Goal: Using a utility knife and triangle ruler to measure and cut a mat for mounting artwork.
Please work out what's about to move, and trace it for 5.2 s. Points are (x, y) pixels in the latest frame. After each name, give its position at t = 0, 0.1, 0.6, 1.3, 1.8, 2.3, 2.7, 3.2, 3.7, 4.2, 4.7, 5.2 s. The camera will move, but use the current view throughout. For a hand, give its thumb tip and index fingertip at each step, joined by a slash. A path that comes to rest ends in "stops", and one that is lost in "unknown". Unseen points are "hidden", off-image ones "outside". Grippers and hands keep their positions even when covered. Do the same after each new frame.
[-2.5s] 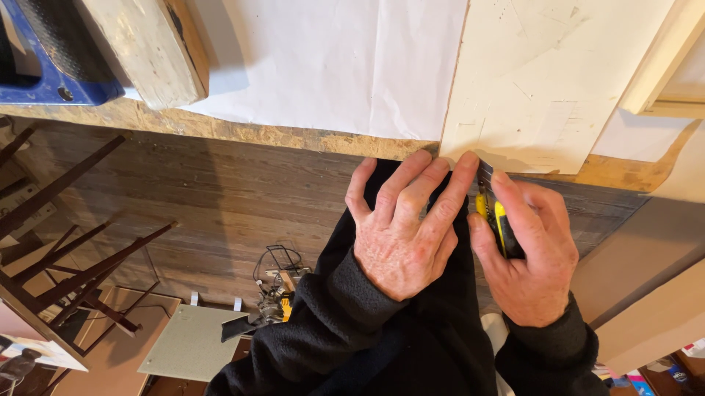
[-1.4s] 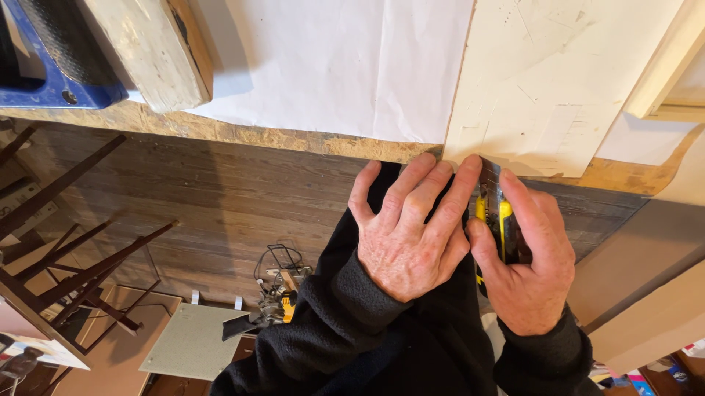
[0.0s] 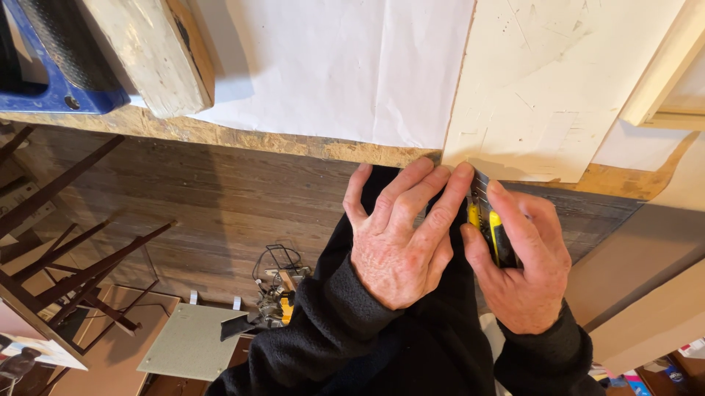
yellow and black utility knife: (490, 229) (489, 228) (485, 228) (613, 272) outside hidden hidden hidden hidden hidden hidden hidden
small piece of white tape: hidden hidden (455, 164) (586, 185) outside hidden hidden hidden hidden hidden hidden hidden
left hand: (452, 219)/(464, 169) (451, 221)/(462, 169) (442, 229)/(450, 174) (450, 214)/(450, 172) (505, 271)/(512, 256) unknown
right hand: (469, 231)/(492, 190) (469, 232)/(490, 191) (463, 234)/(483, 192) (589, 279)/(652, 204) outside unknown

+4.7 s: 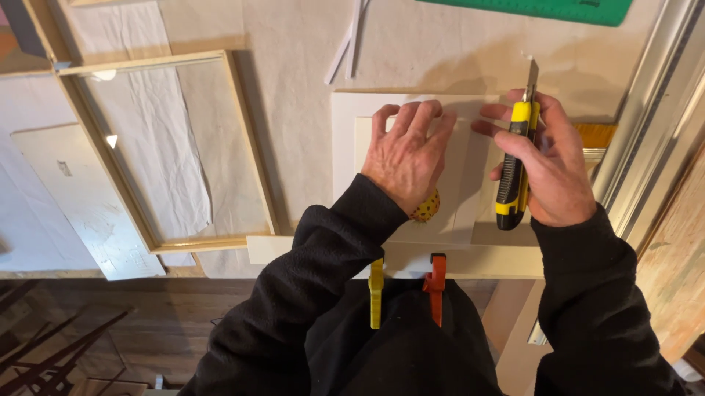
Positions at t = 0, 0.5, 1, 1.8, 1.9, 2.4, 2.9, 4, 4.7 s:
yellow and black utility knife: (518, 150) (513, 178) (483, 175) (476, 179) (475, 180) (475, 181) (476, 179) (479, 162) (505, 116)
yellow spotted fish artwork: (419, 205) (423, 175) (427, 152) (427, 148) (428, 148) (429, 146) (429, 146) (422, 137) (422, 137)
small piece of white tape: (529, 57) (503, 99) (462, 110) (451, 121) (451, 122) (452, 123) (453, 122) hidden hidden
left hand: (436, 144)/(448, 110) (433, 129)/(444, 111) (429, 127)/(447, 99) (432, 145)/(446, 114) (435, 145)/(444, 115) (433, 140)/(448, 110) (426, 140)/(449, 107) stops
right hand: (502, 139)/(512, 92) (495, 167)/(515, 111) (474, 177)/(488, 131) (465, 184)/(478, 141) (464, 185)/(478, 141) (463, 185)/(478, 140) (464, 184)/(478, 138) (470, 175)/(482, 133) (456, 125)/(510, 78)

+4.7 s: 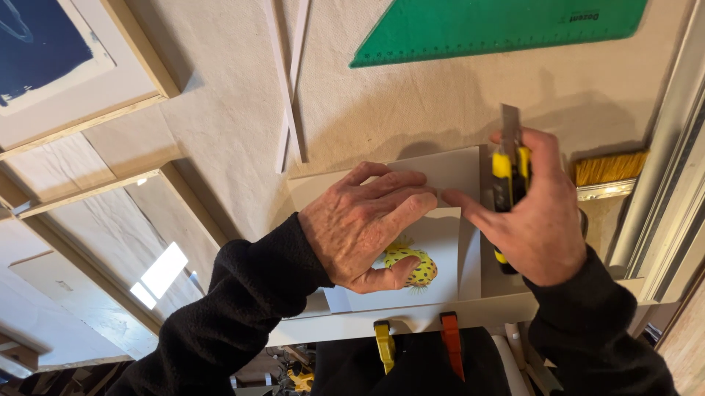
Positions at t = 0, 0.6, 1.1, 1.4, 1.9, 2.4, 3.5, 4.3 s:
yellow and black utility knife: (510, 189) (501, 178) (515, 188) (508, 190) (471, 170) (454, 172) (552, 234) outside
yellow spotted fish artwork: (405, 253) (404, 253) (407, 262) (406, 261) (404, 259) (404, 264) (404, 266) (408, 314)
left hand: (412, 256)/(428, 202) (408, 255)/(427, 203) (410, 229)/(423, 204) (417, 247)/(423, 208) (411, 279)/(431, 213) (404, 289)/(430, 218) (419, 241)/(416, 194) outside/(383, 357)
right hand: (451, 200)/(511, 139) (454, 191)/(496, 129) (475, 197)/(496, 148) (472, 200)/(483, 145) (451, 197)/(445, 143) (445, 191)/(436, 150) (512, 241)/(530, 203) outside/(415, 365)

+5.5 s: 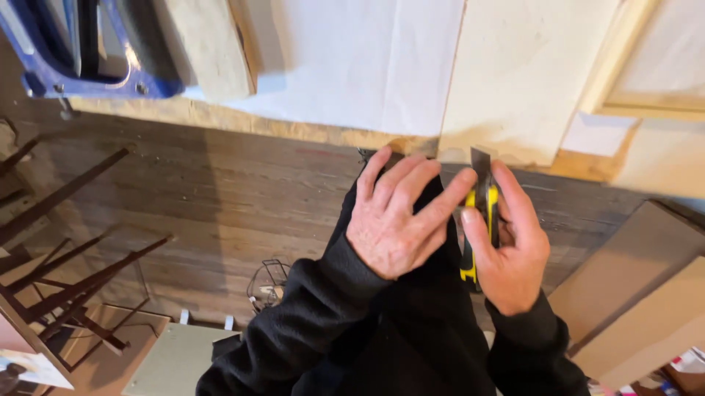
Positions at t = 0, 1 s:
left hand: (446, 207)/(465, 170) (464, 213)/(475, 165)

